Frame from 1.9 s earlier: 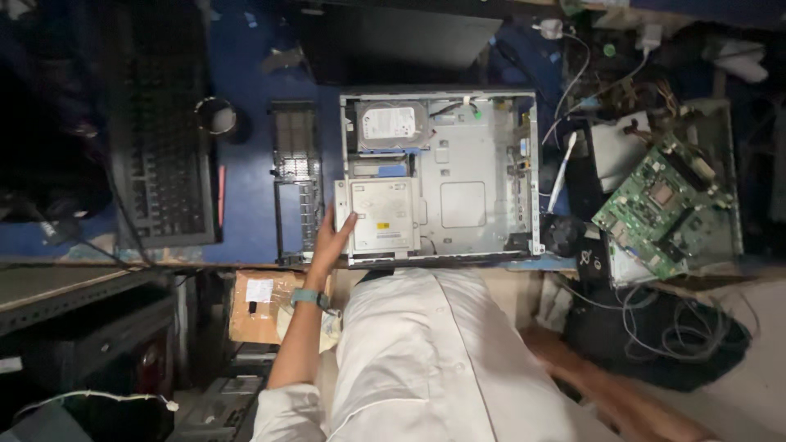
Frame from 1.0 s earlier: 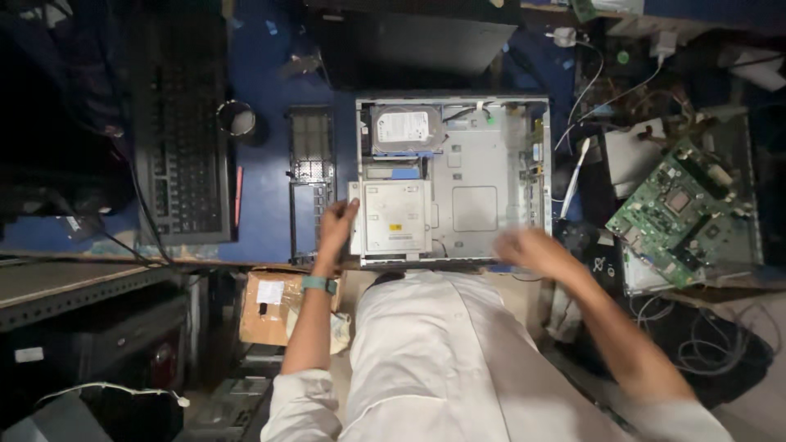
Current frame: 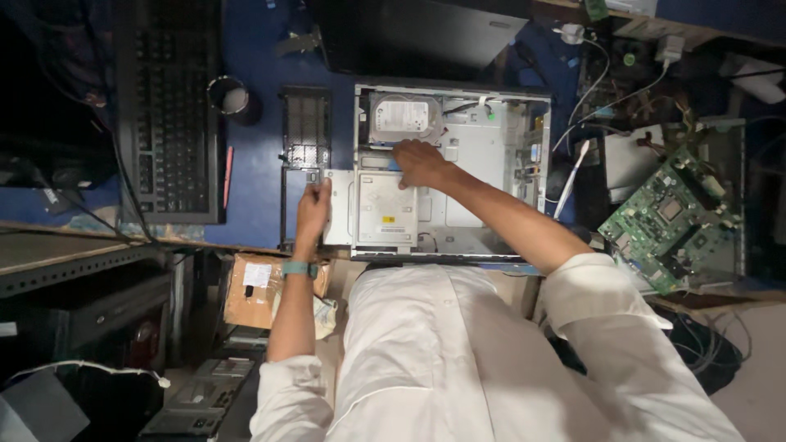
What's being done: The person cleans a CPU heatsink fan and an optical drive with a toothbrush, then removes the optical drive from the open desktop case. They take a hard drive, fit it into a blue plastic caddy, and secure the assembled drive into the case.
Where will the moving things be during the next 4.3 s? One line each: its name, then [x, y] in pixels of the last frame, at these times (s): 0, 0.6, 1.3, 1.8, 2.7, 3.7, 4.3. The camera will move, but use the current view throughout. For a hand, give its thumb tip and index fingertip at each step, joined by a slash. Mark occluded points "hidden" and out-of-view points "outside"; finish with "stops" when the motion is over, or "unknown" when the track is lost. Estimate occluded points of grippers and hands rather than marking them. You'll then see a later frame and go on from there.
silver optical drive with black faceplate: [338, 206] [340, 207] [321, 205] [229, 230] [479, 241] [499, 203] [519, 204]
white and blue toothbrush: [571, 179] [571, 179] [571, 179] [571, 179] [571, 179] [571, 179] [555, 170]
left hand: [331, 171]/[327, 182] [340, 174]/[323, 182] [312, 174]/[298, 182] [179, 214]/[183, 219] [339, 166]/[398, 84] [479, 225]/[456, 177] [506, 245]/[480, 197]
right hand: [398, 190]/[394, 156] [409, 183]/[427, 175] [445, 267]/[456, 253] [442, 264]/[453, 248] [575, 231]/[591, 165] [548, 202]/[556, 195] [536, 182]/[541, 182]

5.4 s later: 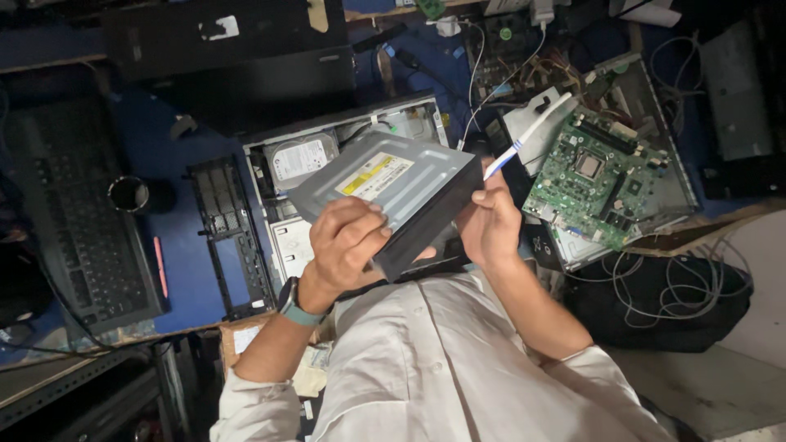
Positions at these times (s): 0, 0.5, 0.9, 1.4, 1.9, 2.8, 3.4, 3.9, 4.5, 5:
silver optical drive with black faceplate: [391, 194] [392, 193] [396, 196] [407, 181] [407, 197] [399, 231] [411, 275] [426, 283] stops
white and blue toothbrush: [522, 140] [542, 149] [514, 136] [537, 159] [510, 156] [459, 225] [462, 273] [452, 274] [473, 268] [450, 307]
left hand: [426, 246]/[386, 233] [431, 248]/[384, 234] [404, 231]/[342, 198] [332, 169]/[341, 165] [356, 199]/[374, 191] [351, 189]/[390, 188] [368, 227]/[401, 225] [384, 230]/[417, 234] stops
right hand: [481, 196]/[466, 166] [487, 189]/[483, 173] [473, 172]/[480, 163] [478, 187]/[502, 182] [437, 203]/[473, 183] [494, 229]/[482, 211] [503, 264]/[505, 238] [524, 260]/[498, 250] [533, 267]/[517, 259] [516, 298]/[510, 304]

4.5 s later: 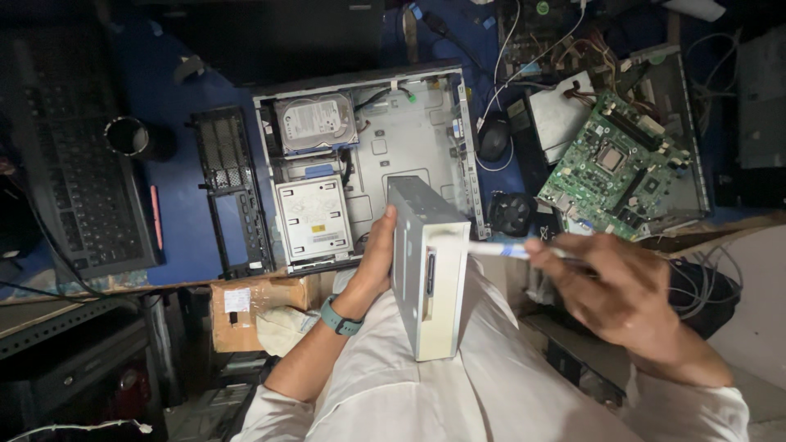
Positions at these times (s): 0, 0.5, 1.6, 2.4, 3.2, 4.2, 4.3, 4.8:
silver optical drive with black faceplate: [427, 263] [424, 262] [415, 195] [416, 201] [417, 205] [414, 212] stops
white and blue toothbrush: [504, 249] [474, 286] [448, 221] [462, 190] [472, 192] [466, 251] [464, 212] [470, 196]
left hand: [391, 206]/[422, 215] [389, 207]/[421, 214] [380, 159]/[426, 160] [382, 153]/[419, 156] [380, 158]/[419, 160] [381, 162]/[422, 167] stops
right hand: [545, 256]/[530, 245] [524, 284]/[518, 290] [493, 224]/[457, 214] [525, 196]/[487, 185] [518, 207]/[485, 186] [506, 243]/[466, 243] [510, 215]/[487, 203] [523, 210]/[492, 189]

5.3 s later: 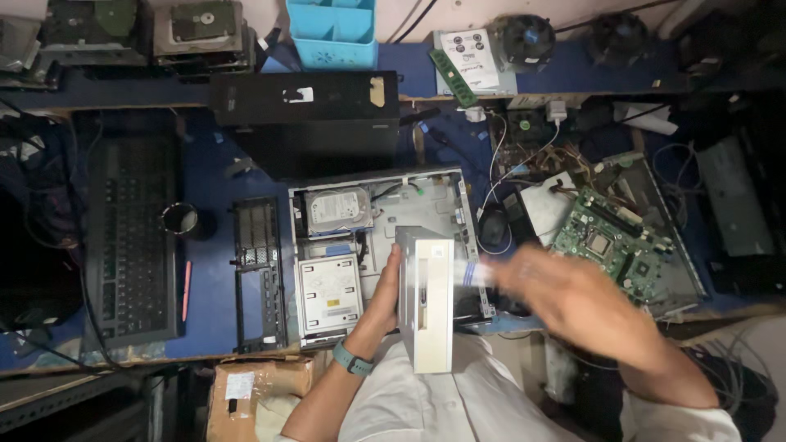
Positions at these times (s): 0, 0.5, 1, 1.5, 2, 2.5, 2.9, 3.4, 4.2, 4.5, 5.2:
silver optical drive with black faceplate: [426, 298] [424, 301] [425, 301] [425, 298] [418, 292] [429, 307] [434, 319] [435, 323] [437, 331] [436, 332] [433, 344]
white and blue toothbrush: [470, 273] [472, 274] [469, 284] [473, 266] [570, 172] [470, 243] [471, 238] [474, 238] [470, 241] [475, 236] [455, 234]
left hand: [396, 247]/[432, 254] [395, 250]/[430, 255] [396, 251]/[433, 260] [395, 248]/[429, 254] [379, 236]/[410, 240] [391, 247]/[410, 246] [405, 254]/[429, 233] [405, 258]/[434, 243] [406, 257]/[432, 253] [405, 259]/[432, 251] [400, 269]/[438, 257]
right hand: [513, 289]/[490, 276] [521, 284]/[494, 272] [521, 294]/[489, 282] [526, 287]/[489, 259] [592, 207]/[591, 177] [518, 261]/[495, 246] [516, 259]/[496, 244] [514, 256]/[491, 232] [513, 256]/[492, 237] [506, 246]/[484, 228] [474, 230]/[464, 222]

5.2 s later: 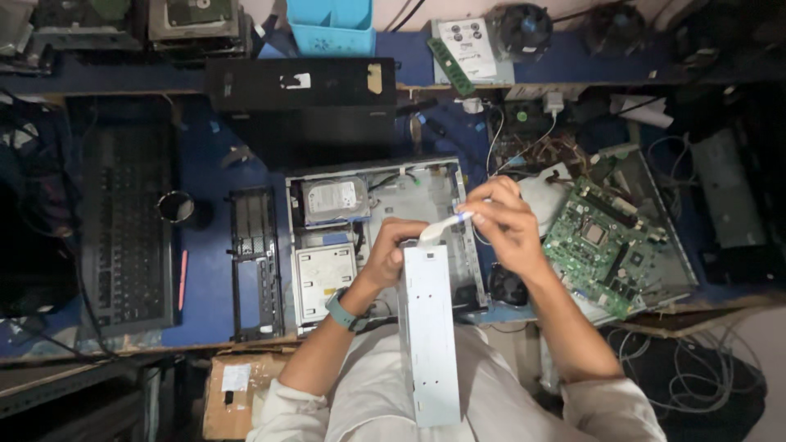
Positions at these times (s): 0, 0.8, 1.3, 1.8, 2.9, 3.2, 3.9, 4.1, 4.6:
silver optical drive with black faceplate: [429, 331] [432, 324] [435, 326] [430, 325] [432, 245] [442, 260] [418, 230] [426, 229] [420, 234]
white and blue toothbrush: [452, 222] [447, 228] [454, 215] [462, 227] [515, 233] [527, 235] [483, 253] [428, 274] [459, 254]
left hand: [396, 256]/[434, 246] [399, 255]/[432, 239] [403, 250]/[435, 233] [397, 254]/[432, 244] [445, 251]/[411, 211] [393, 267]/[372, 178] [409, 259]/[401, 228] [414, 265]/[406, 227] [410, 267]/[400, 235]
right hand: [471, 219]/[460, 211] [464, 222]/[452, 213] [471, 214]/[462, 206] [476, 224]/[472, 216] [440, 266]/[454, 231] [479, 264]/[481, 227] [483, 254]/[478, 277] [443, 286]/[444, 305] [466, 277]/[465, 289]

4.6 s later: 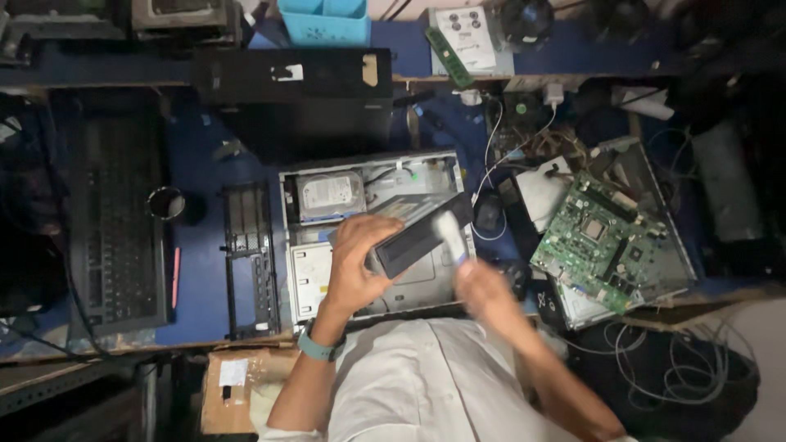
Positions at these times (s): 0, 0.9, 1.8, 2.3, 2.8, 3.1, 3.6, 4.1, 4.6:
silver optical drive with black faceplate: [418, 231] [404, 282] [369, 266] [366, 252] [386, 219] [391, 212] [370, 207] [347, 207] [338, 236]
white and blue toothbrush: [457, 249] [454, 279] [436, 361] [452, 354] [456, 216] [430, 210] [504, 182] [433, 228] [435, 261]
left hand: [408, 264]/[397, 231] [403, 308]/[387, 277] [362, 296]/[340, 262] [360, 283]/[336, 250] [381, 248]/[355, 217] [392, 239]/[367, 210] [332, 209]/[315, 192] [307, 211]/[333, 193] [303, 225]/[341, 214]
right hand: [464, 272]/[463, 284] [456, 303]/[452, 325] [422, 362]/[417, 358] [443, 357]/[445, 360] [469, 244]/[466, 232] [453, 235]/[440, 210] [501, 208]/[500, 191] [449, 254]/[434, 237] [435, 262]/[431, 252]

